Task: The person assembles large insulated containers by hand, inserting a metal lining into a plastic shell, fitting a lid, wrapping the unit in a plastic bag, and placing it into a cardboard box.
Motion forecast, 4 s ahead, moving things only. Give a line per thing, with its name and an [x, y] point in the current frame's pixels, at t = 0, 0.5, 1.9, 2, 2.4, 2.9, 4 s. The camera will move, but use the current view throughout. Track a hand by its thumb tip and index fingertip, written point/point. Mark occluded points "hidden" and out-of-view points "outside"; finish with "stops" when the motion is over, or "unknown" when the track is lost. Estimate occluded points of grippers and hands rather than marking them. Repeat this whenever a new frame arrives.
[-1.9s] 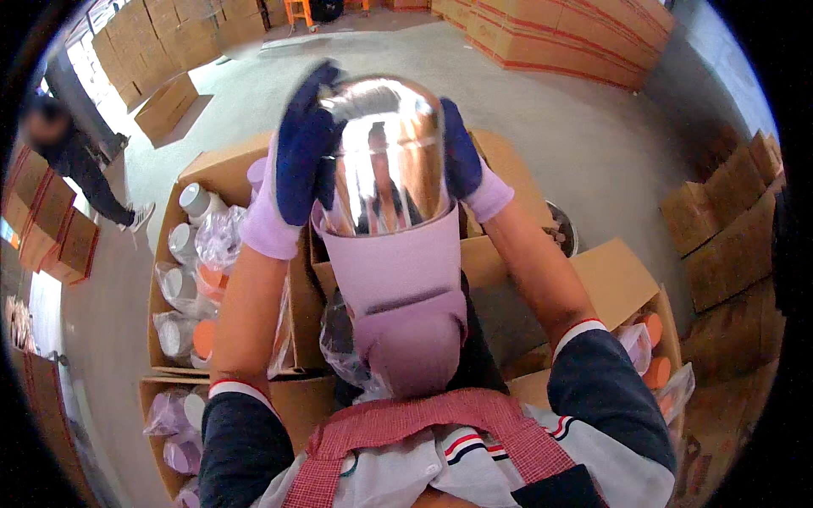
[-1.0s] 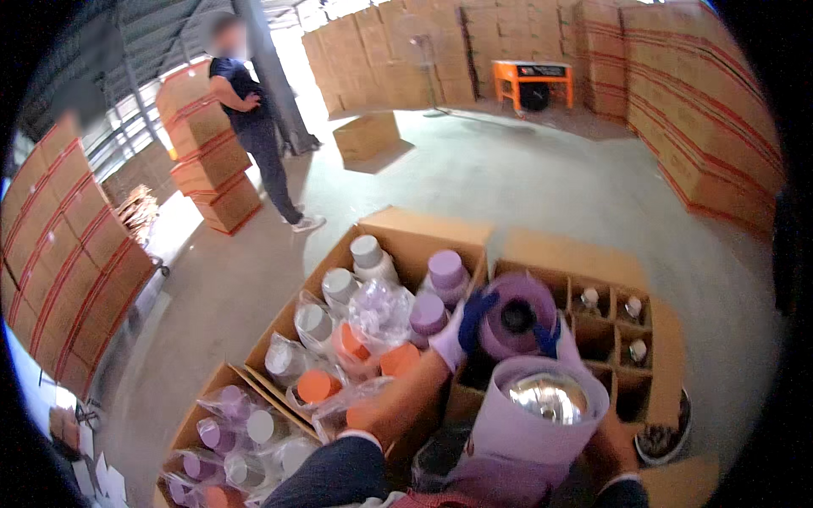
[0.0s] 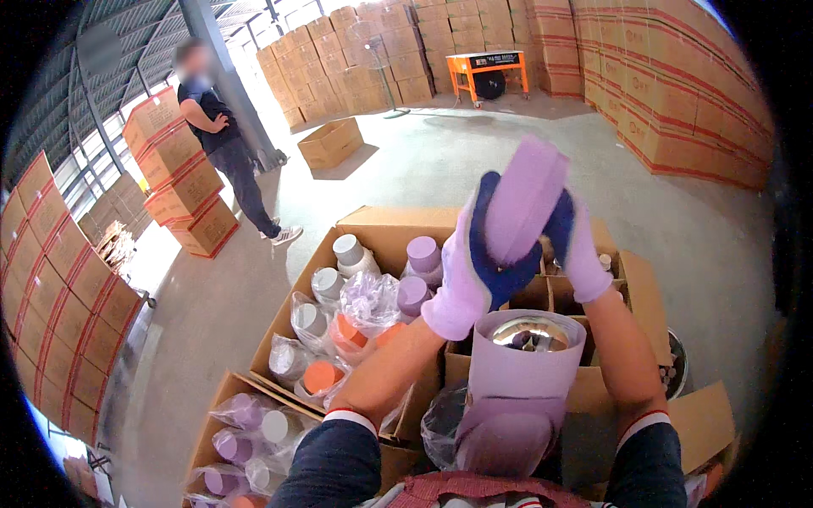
purple plastic thermos shell: [518, 394] [517, 395] [515, 407] [509, 398] [529, 398] [509, 406] [547, 439]
round purple lid with black center: [525, 203] [539, 325] [528, 336] [520, 324] [558, 319] [533, 338] [619, 434]
left hand: [533, 245]/[478, 178] [515, 338]/[536, 293] [496, 329]/[511, 320] [465, 302]/[476, 287] [529, 317]/[550, 303] [492, 335]/[501, 330] outside/[611, 487]
right hand: [540, 196]/[526, 190] [577, 276]/[540, 285] [576, 306]/[549, 307] [580, 311]/[559, 300] [599, 262]/[565, 282] [562, 272]/[539, 300] [649, 461]/[639, 435]

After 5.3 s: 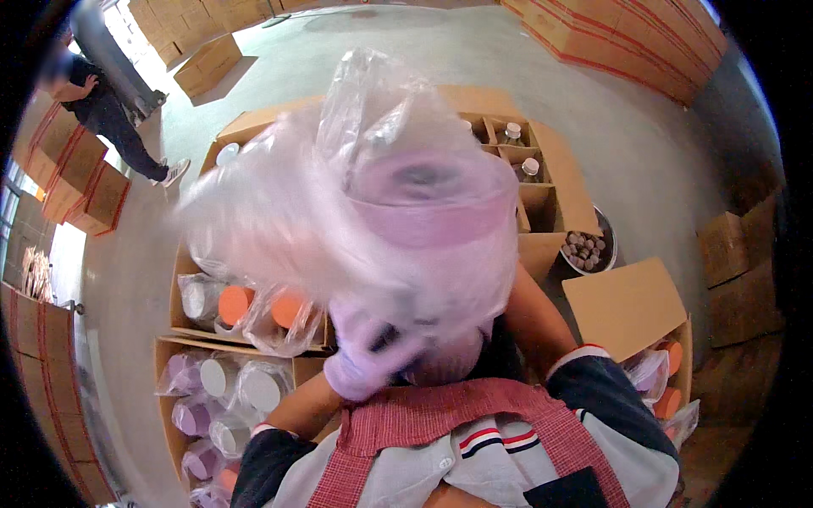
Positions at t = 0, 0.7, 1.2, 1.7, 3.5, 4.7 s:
purple plastic thermos shell: [438, 286] [437, 274] [411, 276] [391, 259] [300, 199] [301, 192]
round purple lid with black center: [429, 199] [439, 180] [396, 179] hidden hidden hidden
clear plastic bag: [356, 197] [439, 218] [400, 261] [391, 248] hidden hidden
left hand: [397, 337]/[399, 322] [379, 381]/[390, 363] [384, 377]/[395, 360] [374, 357]/[364, 342] [217, 184]/[220, 175] [255, 151]/[251, 149]
right hand: [478, 201]/[461, 190] [512, 306]/[500, 295] [462, 275]/[441, 262] [414, 282]/[410, 262] [302, 207]/[291, 186] [429, 263]/[419, 244]

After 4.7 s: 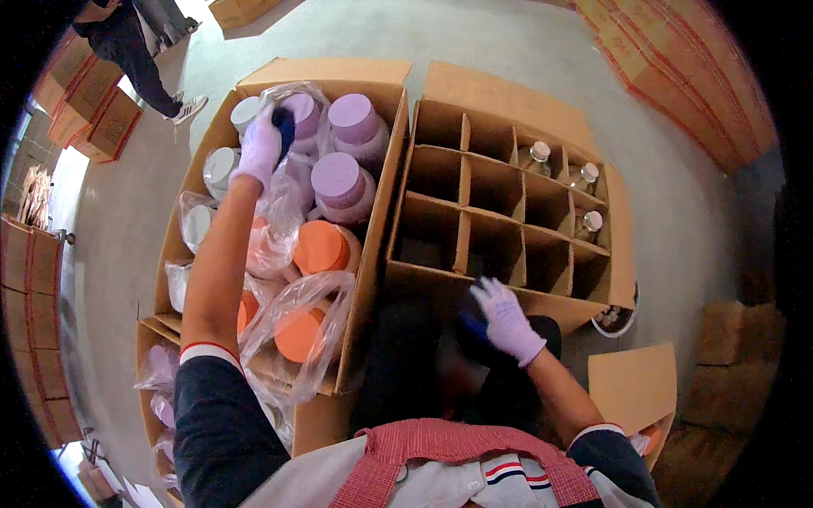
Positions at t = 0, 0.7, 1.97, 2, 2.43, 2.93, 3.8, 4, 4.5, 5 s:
purple plastic thermos shell: [357, 128] [357, 128] [483, 351] [491, 349] [512, 354] [486, 346] [491, 350] stops
shiny silver liner: [589, 225] [589, 225] [589, 225] [589, 225] [589, 225] [589, 225] [572, 213] [569, 211] [657, 211] [640, 288]
round purple lid with black center: hidden hidden [554, 302] [568, 300] [597, 312] [565, 274] [519, 148] [438, 186] [489, 210] hidden
clear plastic bag: hidden hidden [489, 283] [502, 272] [423, 373] [378, 367] stops
left hand: [295, 121]/[290, 115] [329, 161]/[329, 151] [496, 214]/[498, 166] [492, 141]/[504, 120] [431, 421]/[452, 393] [441, 175]/[472, 163] [478, 92]/[504, 103] [416, 130]/[425, 135] [548, 193]/[545, 195] [623, 177]/[623, 118]
right hand: [475, 316]/[470, 290] [465, 298]/[449, 270] [598, 204]/[572, 186] [621, 199]/[588, 185] [622, 257]/[597, 253] [607, 234]/[560, 245] [603, 193]/[594, 181] [581, 212]/[583, 199] [673, 197]/[688, 174] [709, 216]/[661, 169]

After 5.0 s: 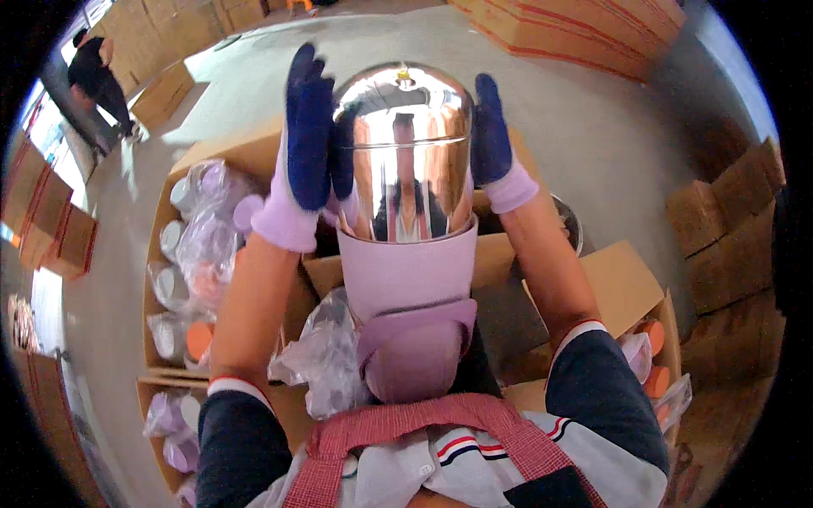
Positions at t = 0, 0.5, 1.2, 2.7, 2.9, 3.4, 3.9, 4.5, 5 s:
purple plastic thermos shell: [409, 305] [409, 305] [409, 305] [409, 305] [401, 317] [409, 301] [420, 298] [423, 296] [450, 285]
shiny silver liner: [403, 155] [416, 235] [382, 207] hidden hidden hidden hidden hidden hidden
round purple lid with black center: hidden hidden [393, 67] [381, 187] [395, 203] [393, 207] [431, 194] [440, 190] [472, 179]
left hand: [341, 101]/[352, 70] [375, 169]/[391, 160] [393, 94]/[365, 38] [285, 136]/[313, 131] [328, 163]/[364, 168] [336, 170]/[360, 154] [370, 180]/[389, 156] [382, 184]/[394, 157] [277, 327]/[278, 304]
right hand: [483, 78]/[428, 79] [428, 164]/[404, 169] [390, 76]/[392, 58] [504, 146]/[460, 145] [480, 170]/[445, 184] [458, 140]/[418, 139] [481, 114]/[426, 133] [427, 112]/[387, 134] [455, 172]/[456, 180]

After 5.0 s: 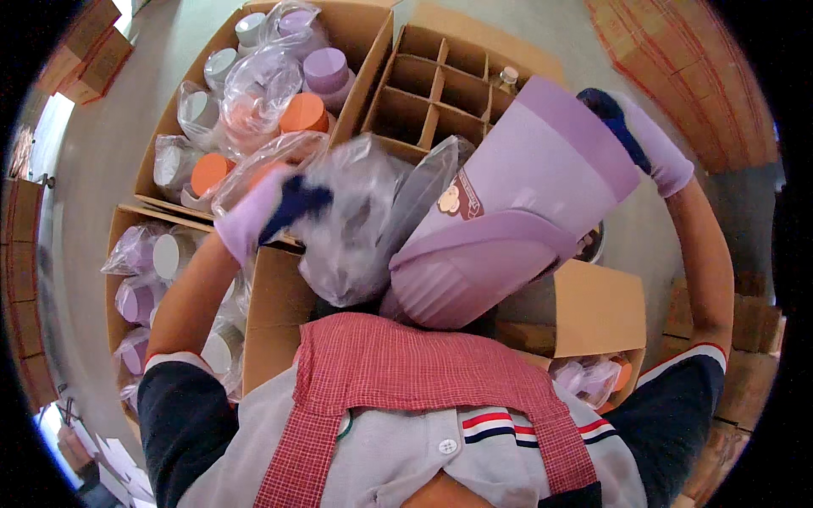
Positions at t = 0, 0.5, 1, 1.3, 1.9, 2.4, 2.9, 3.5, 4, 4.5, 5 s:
purple plastic thermos shell: [508, 216] [504, 220] [482, 197] [482, 197] [482, 197] [482, 197] [483, 182] [448, 174] [421, 145] [334, 11] [349, 33]
round purple lid with black center: [582, 133] [580, 152] [531, 128] [531, 128] [531, 128] [531, 128] [511, 86] [457, 71] hidden hidden hidden
clear plastic bag: [358, 218] [394, 153] [452, 41] [444, 55] [491, 59] [574, 48] [488, 116] [435, 154] [416, 106] [340, 17] hidden
left hand: [318, 179]/[326, 157] [408, 80]/[415, 66] outside outside [483, 43]/[484, 35] [360, 66]/[361, 60] [443, 283]/[467, 274] [381, 289]/[403, 276] [399, 209]/[368, 183] outside [289, 28]/[297, 29]
right hand: [582, 117]/[575, 124] [597, 129]/[584, 134] [525, 24]/[537, 8] [486, 30]/[491, 29] [531, 69]/[525, 54] [567, 92]/[563, 69] [525, 174]/[527, 150] [478, 252]/[492, 223] [379, 197]/[388, 169] [340, 43]/[354, 46] [351, 69]/[352, 46]

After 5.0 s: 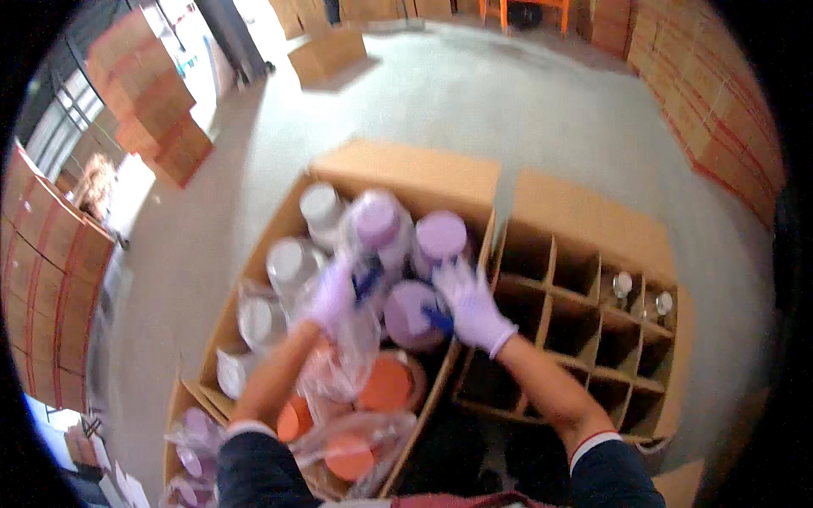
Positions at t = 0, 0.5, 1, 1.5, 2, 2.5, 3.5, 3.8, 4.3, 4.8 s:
left hand: [359, 256]/[371, 250] [410, 320]/[417, 288] [427, 316]/[422, 286] [363, 291]/[379, 295] [370, 332]/[370, 327] [351, 232]/[361, 241] [344, 310]/[335, 278] [333, 361]/[336, 327] unknown
right hand: [440, 306]/[440, 272] [449, 410]/[444, 384] [371, 472]/[336, 465] [442, 438]/[430, 423] [452, 437]/[444, 420] [448, 451]/[441, 429] [465, 440]/[459, 419] [479, 425]/[471, 412] outside/[491, 504] outside

